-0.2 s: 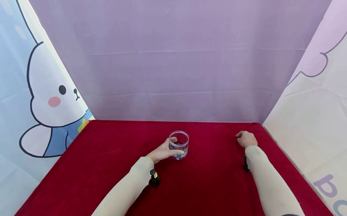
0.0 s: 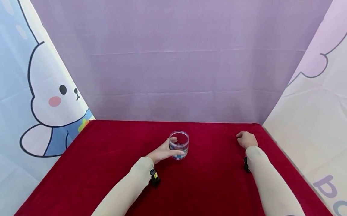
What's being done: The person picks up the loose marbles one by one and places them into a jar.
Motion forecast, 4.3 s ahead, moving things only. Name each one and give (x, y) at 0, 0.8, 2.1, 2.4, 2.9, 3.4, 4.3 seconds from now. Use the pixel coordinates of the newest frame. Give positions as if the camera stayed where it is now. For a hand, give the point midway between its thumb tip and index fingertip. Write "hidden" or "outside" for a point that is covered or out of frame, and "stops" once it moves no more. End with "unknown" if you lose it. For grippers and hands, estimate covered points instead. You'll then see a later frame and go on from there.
small glass marble: hidden (236, 135) (224, 131) (219, 131) (210, 132) (200, 133) (185, 136)
right hand: (237, 139) (235, 136) (223, 132) (218, 132) (209, 134) (199, 135) (183, 137)

